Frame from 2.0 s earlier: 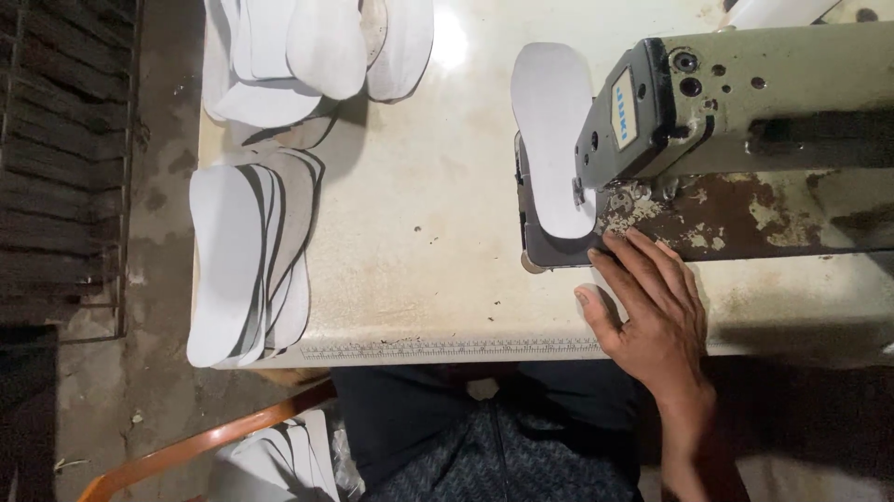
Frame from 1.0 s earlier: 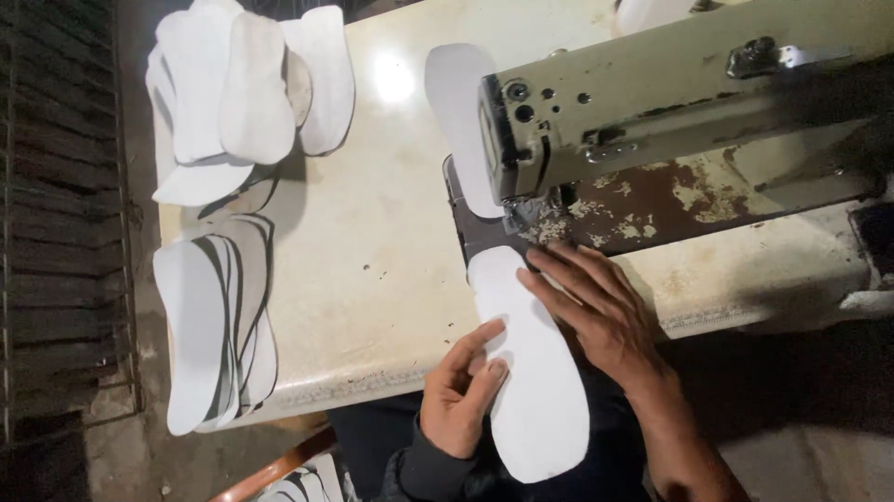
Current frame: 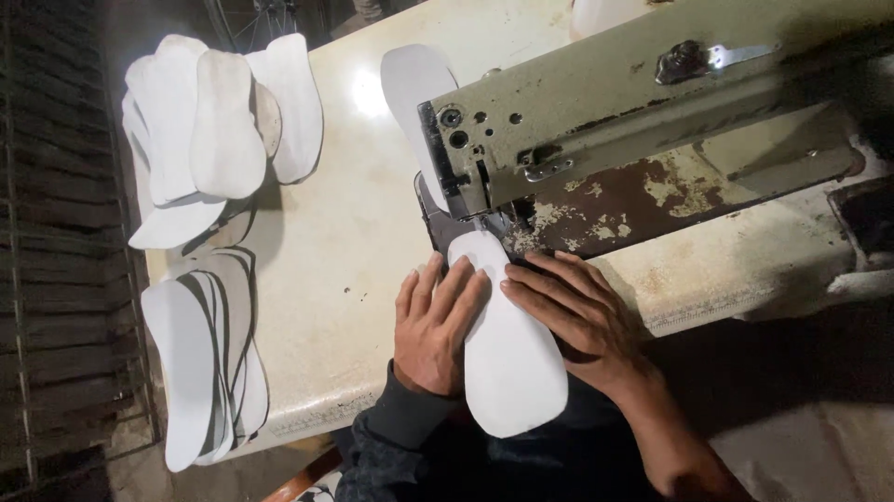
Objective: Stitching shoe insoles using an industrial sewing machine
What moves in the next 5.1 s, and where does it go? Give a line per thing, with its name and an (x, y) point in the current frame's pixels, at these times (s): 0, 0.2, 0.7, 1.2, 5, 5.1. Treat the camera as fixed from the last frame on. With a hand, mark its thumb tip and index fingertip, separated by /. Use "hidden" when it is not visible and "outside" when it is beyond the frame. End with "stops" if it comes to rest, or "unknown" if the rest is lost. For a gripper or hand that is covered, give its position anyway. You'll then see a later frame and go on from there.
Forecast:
white fabric insole: (413, 123) (413, 123) (413, 123) (417, 117) (190, 124) (190, 124)
white fabric insole: (507, 337) (505, 333) (502, 325) (499, 307) (429, 145) (429, 145)
white fabric insole: hidden hidden hidden hidden (296, 422) (397, 390)
left hand: (474, 304)/(489, 271) (476, 307)/(490, 275) (436, 285)/(447, 246) (439, 206)/(441, 168) (258, 451)/(270, 466) (365, 409)/(353, 382)
right hand: (522, 319)/(499, 287) (524, 315)/(497, 284) (530, 315)/(500, 279) (515, 321)/(505, 272) stops

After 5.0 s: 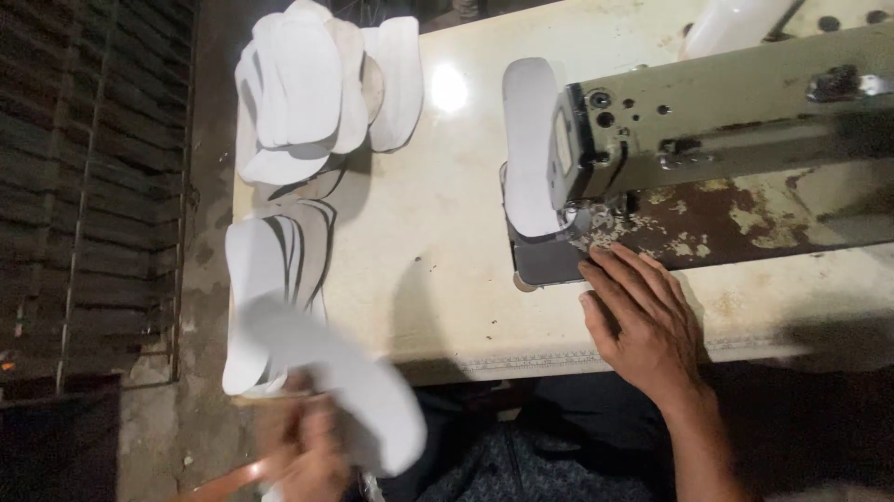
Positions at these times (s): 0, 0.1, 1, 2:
white fabric insole: (531, 146) (531, 146) (531, 146) (524, 101)
white fabric insole: (335, 379) (443, 366) (577, 339) (580, 304)
left hand: (298, 398)/(306, 415) (410, 377)/(402, 350) (556, 354)/(559, 310) (526, 212)/(525, 190)
right hand: (584, 301)/(581, 265) (583, 300)/(583, 265) (598, 315)/(582, 271) (583, 322)/(584, 273)

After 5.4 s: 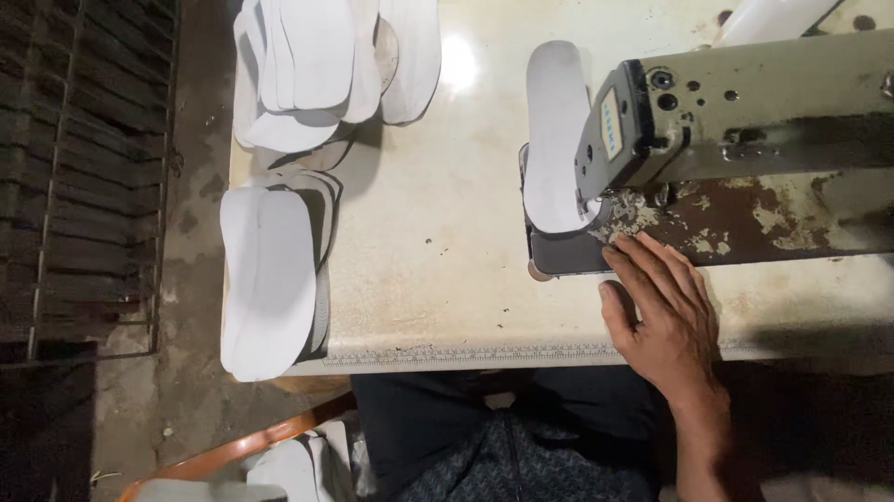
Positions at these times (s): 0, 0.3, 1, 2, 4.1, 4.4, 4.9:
white fabric insole: (557, 137) (557, 137) (557, 137) (542, 77) (265, 283) stops
off-white fabric insole: hidden (159, 420) (606, 339) (616, 297) (554, 198) (550, 184) (572, 124)
right hand: (599, 281)/(603, 252) (608, 287)/(609, 254) (621, 309)/(598, 278) (605, 312)/(602, 272) (618, 292)/(601, 270) (608, 290)/(599, 265) (608, 289)/(600, 261)

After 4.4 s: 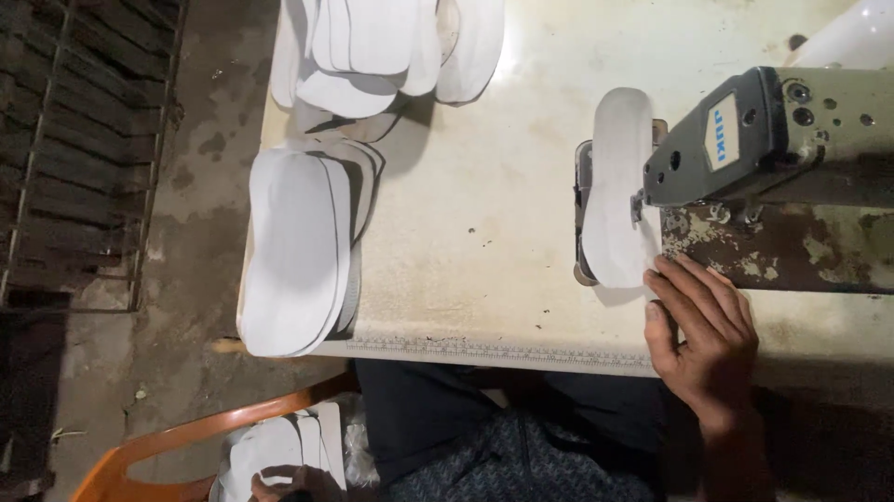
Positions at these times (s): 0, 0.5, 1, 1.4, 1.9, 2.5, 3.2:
off-white fabric insole: (620, 188) (656, 128) (656, 128) (656, 128) (656, 128) (656, 128) (599, 83)
white fabric insole: hidden hidden (190, 378) (581, 358) (665, 333) (672, 302) (665, 266)
right hand: (655, 302)/(647, 276) (653, 301)/(649, 272) (652, 303)/(656, 272) (650, 310)/(662, 271) (698, 307)/(670, 274) (648, 334)/(650, 286) (666, 320)/(653, 286)

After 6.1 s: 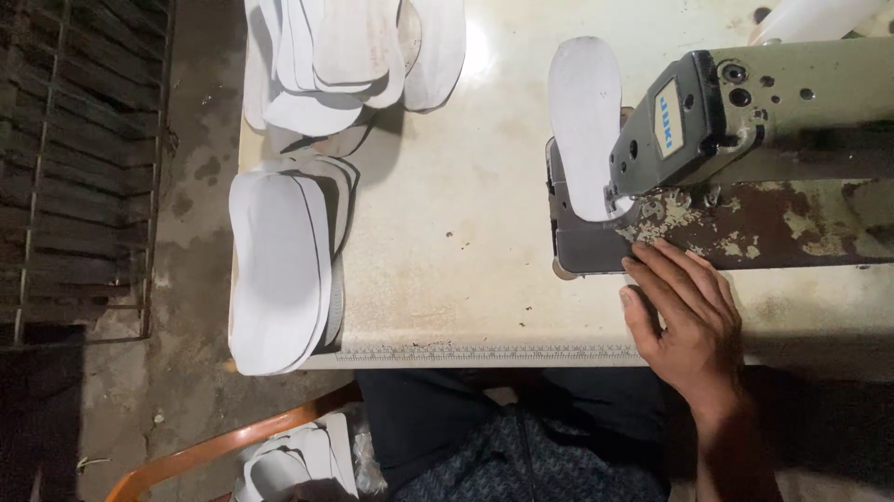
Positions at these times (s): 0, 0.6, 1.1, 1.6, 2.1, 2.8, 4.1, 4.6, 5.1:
white fabric insole: (584, 128) (584, 128) (584, 128) (584, 128) (584, 128) (557, 69) (288, 35) stops
white fabric insole: hidden (169, 444) (548, 352) (607, 331) (619, 307) (618, 270) (611, 220) (598, 203) (592, 185)
right hand: (628, 286)/(626, 263) (629, 290)/(628, 264) (633, 298)/(636, 267) (658, 299)/(641, 272) (669, 304)/(640, 273) (641, 298)/(630, 270) (648, 289)/(634, 268) (605, 300)/(634, 261) (621, 291)/(630, 260)

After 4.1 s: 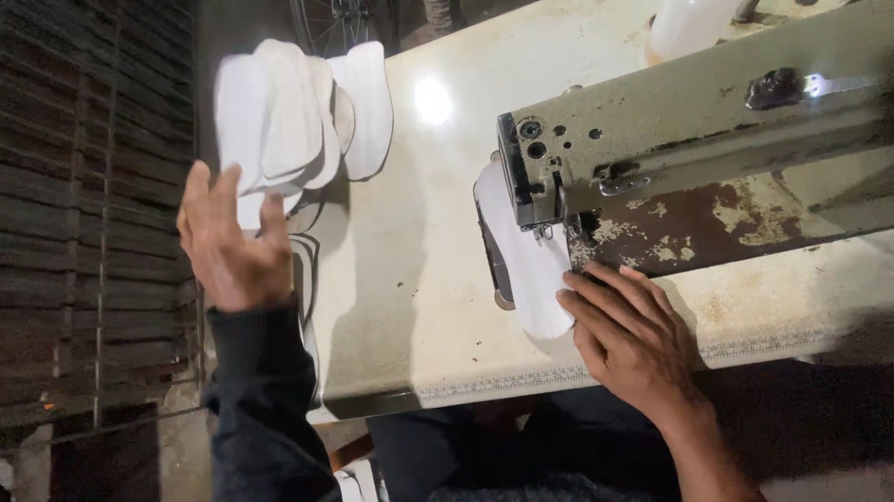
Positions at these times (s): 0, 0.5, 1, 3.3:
white fabric insole: (531, 254) (517, 239) (512, 222) (495, 147)
left hand: (267, 194)/(235, 171) (171, 461)/(131, 476) outside outside
right hand: (581, 313)/(560, 295) (545, 329)/(562, 288) (560, 318)/(563, 286) (562, 318)/(564, 288)

